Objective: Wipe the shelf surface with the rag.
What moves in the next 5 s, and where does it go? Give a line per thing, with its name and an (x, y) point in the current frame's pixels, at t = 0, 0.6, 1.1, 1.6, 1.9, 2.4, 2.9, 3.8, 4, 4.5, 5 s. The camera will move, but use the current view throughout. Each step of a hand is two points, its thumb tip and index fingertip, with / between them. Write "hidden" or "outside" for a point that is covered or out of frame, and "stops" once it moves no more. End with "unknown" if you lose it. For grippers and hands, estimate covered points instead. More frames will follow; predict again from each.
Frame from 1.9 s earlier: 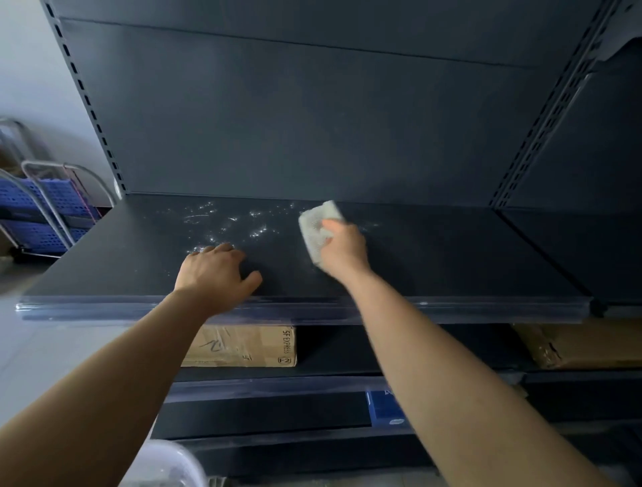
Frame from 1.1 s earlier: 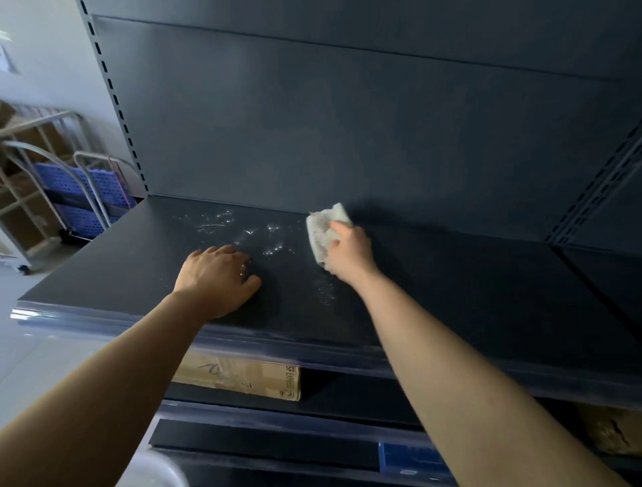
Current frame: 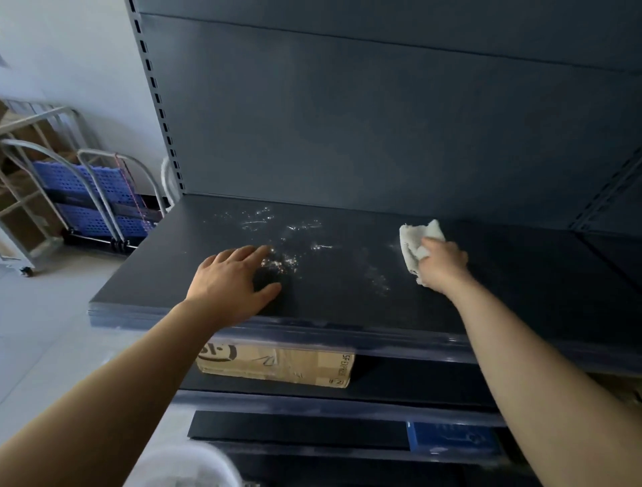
white cloth rag: (418, 244) (396, 241) (372, 273) (419, 264) (418, 278) (381, 274) (409, 250) (344, 243) (444, 231) (298, 231) (349, 213)
left hand: (281, 281)/(270, 241) (277, 291)/(263, 255) (278, 292)/(264, 257) (268, 284)/(259, 254) (269, 284)/(261, 254) (273, 283)/(263, 256) (281, 285)/(271, 255) (304, 287)/(298, 253) (281, 274)/(273, 240) (249, 268)/(245, 237) (219, 256)/(214, 232)
right hand: (426, 263)/(423, 245) (406, 259)/(400, 238) (365, 305)/(376, 284) (427, 266)/(412, 251) (412, 273)/(422, 284) (394, 280)/(390, 251) (419, 258)/(412, 251) (360, 264)/(353, 252) (447, 251)/(448, 229) (314, 246)/(308, 231) (346, 230)/(355, 205)

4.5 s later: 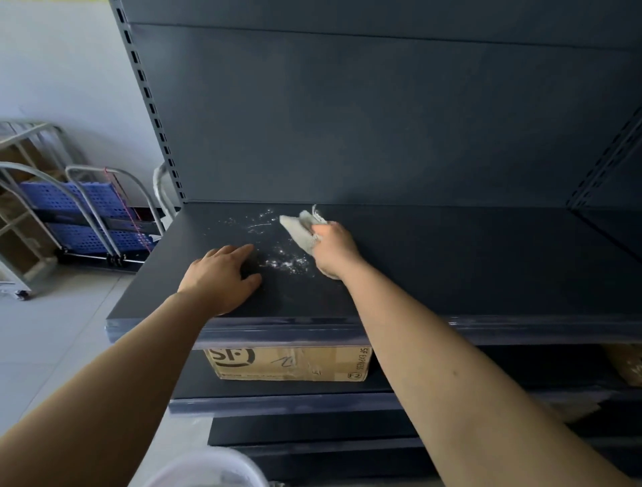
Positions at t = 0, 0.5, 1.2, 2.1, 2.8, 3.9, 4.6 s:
white cloth rag: (304, 230) (351, 208) (344, 209) (300, 246) (247, 248) (115, 251) (315, 206)
left hand: (261, 271)/(253, 240) (229, 261)/(220, 238) (213, 268)/(207, 242) (161, 296)/(153, 286) (116, 298)/(125, 310) (114, 305)/(122, 310) (162, 278)/(167, 282)
right hand: (321, 243)/(314, 229) (350, 225)/(356, 200) (350, 220)/(350, 206) (304, 279)/(306, 238) (242, 277)/(254, 264) (128, 261)/(122, 241) (317, 224)/(315, 192)

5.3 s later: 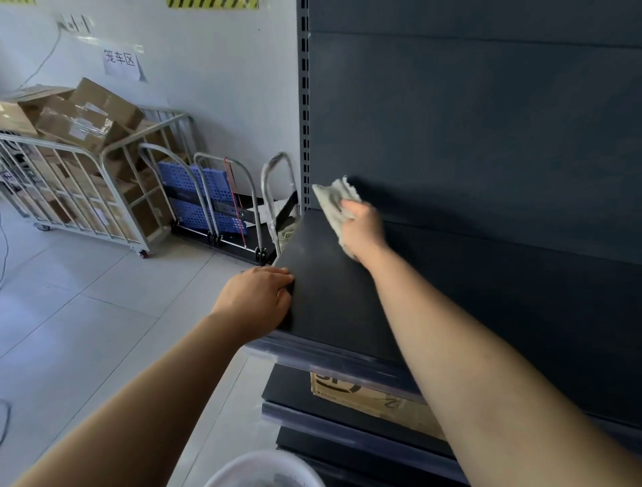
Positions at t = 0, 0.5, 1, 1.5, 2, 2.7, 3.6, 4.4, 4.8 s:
white cloth rag: (335, 204) (290, 221) (379, 237) (303, 247) (289, 269) (295, 323) (325, 329) (435, 356) (567, 382)
left hand: (287, 286)/(297, 271) (284, 287)/(296, 270) (265, 309)/(261, 318) (259, 313)/(251, 329) (245, 332)/(240, 345) (226, 342)/(232, 347) (215, 344)/(239, 332) (324, 353)/(331, 319) (309, 356)/(314, 313)
right hand: (342, 216)/(338, 206) (305, 231)/(296, 222) (384, 263)/(380, 237) (317, 265)/(306, 242) (296, 295)/(294, 263) (298, 350)/(297, 328) (326, 345)/(323, 326) (438, 375)/(433, 354) (569, 411)/(564, 383)

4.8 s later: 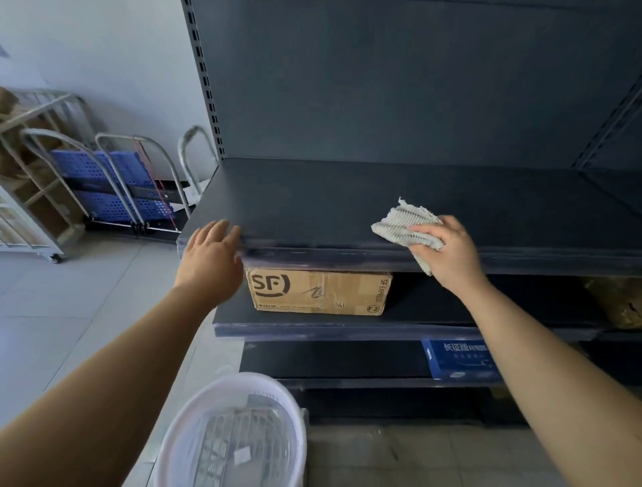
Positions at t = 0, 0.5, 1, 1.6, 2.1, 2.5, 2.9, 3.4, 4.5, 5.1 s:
white cloth rag: (407, 228) (327, 256) (206, 251) (296, 219) (346, 228) (343, 235) (500, 237) (454, 239) (409, 244) (515, 243)
left hand: (238, 254)/(237, 223) (193, 271)/(197, 225) (152, 270)/(172, 237) (185, 257)/(200, 230) (199, 254)/(209, 231) (281, 260)/(287, 231) (288, 266)/(289, 228) (277, 269)/(277, 235) (295, 256)/(303, 227) (400, 249)/(400, 226)
right hand: (410, 245)/(406, 229) (330, 276)/(328, 272) (214, 276)/(202, 271) (307, 222)/(294, 205) (359, 231)/(350, 235) (353, 245)/(338, 233) (518, 265)/(505, 240) (455, 270)/(451, 241) (418, 257)/(403, 247) (521, 256)/(504, 237)

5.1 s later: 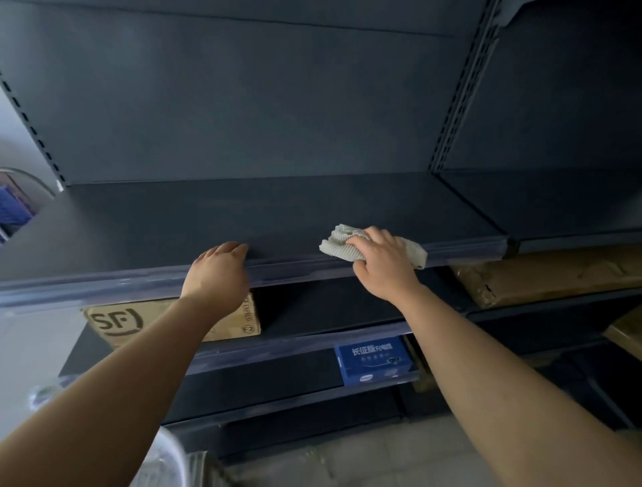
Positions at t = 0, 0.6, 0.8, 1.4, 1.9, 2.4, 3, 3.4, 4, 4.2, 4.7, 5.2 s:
white cloth rag: (356, 245) (456, 236) (491, 230) (505, 228) (407, 239) (365, 235) (181, 231) (275, 225) (189, 231) (84, 239) (171, 232) outside
left hand: (238, 264)/(243, 240) (309, 259)/(290, 257) (313, 257)/(291, 254) (324, 264)/(300, 242) (267, 280)/(243, 251) (175, 289)/(159, 260) (83, 299)/(77, 271) (64, 299)/(70, 262) outside outside outside outside
right hand: (361, 257)/(348, 240) (458, 249)/(454, 233) (498, 247)/(494, 229) (486, 251)/(500, 228) (386, 265)/(404, 233) (364, 223)/(365, 220) (186, 227)/(169, 218) (263, 243)/(265, 231) (173, 250)/(190, 231) (69, 262)/(88, 234) (159, 255)/(170, 239) outside

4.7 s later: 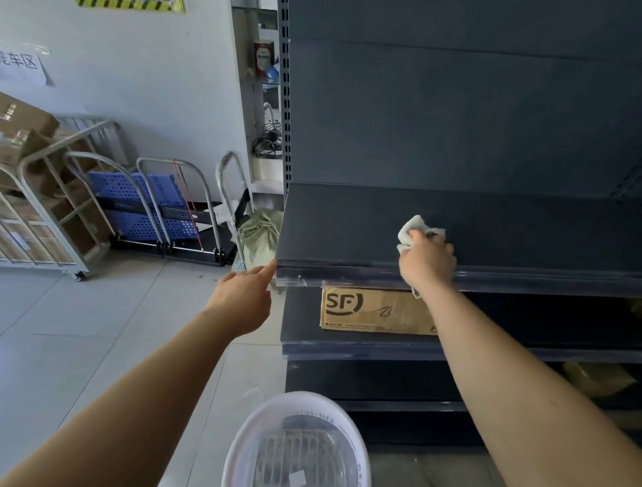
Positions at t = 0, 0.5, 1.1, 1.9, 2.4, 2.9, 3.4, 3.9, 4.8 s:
white cloth rag: (418, 234) (254, 246) (349, 255) (563, 263) (482, 258) (602, 265) outside outside (623, 269)
left hand: (265, 287)/(275, 251) (212, 277)/(230, 252) (296, 265)/(303, 241) (364, 280)/(359, 245) (440, 274)/(435, 242) (513, 278)/(503, 247) (534, 281)/(523, 246) (537, 283)/(526, 246) (497, 283)/(478, 258)
right hand: (408, 253)/(411, 240) (262, 239)/(253, 221) (354, 265)/(359, 254) (564, 277)/(566, 259) (485, 275)/(486, 257) (607, 284)/(603, 263) outside outside (629, 284)/(626, 273)

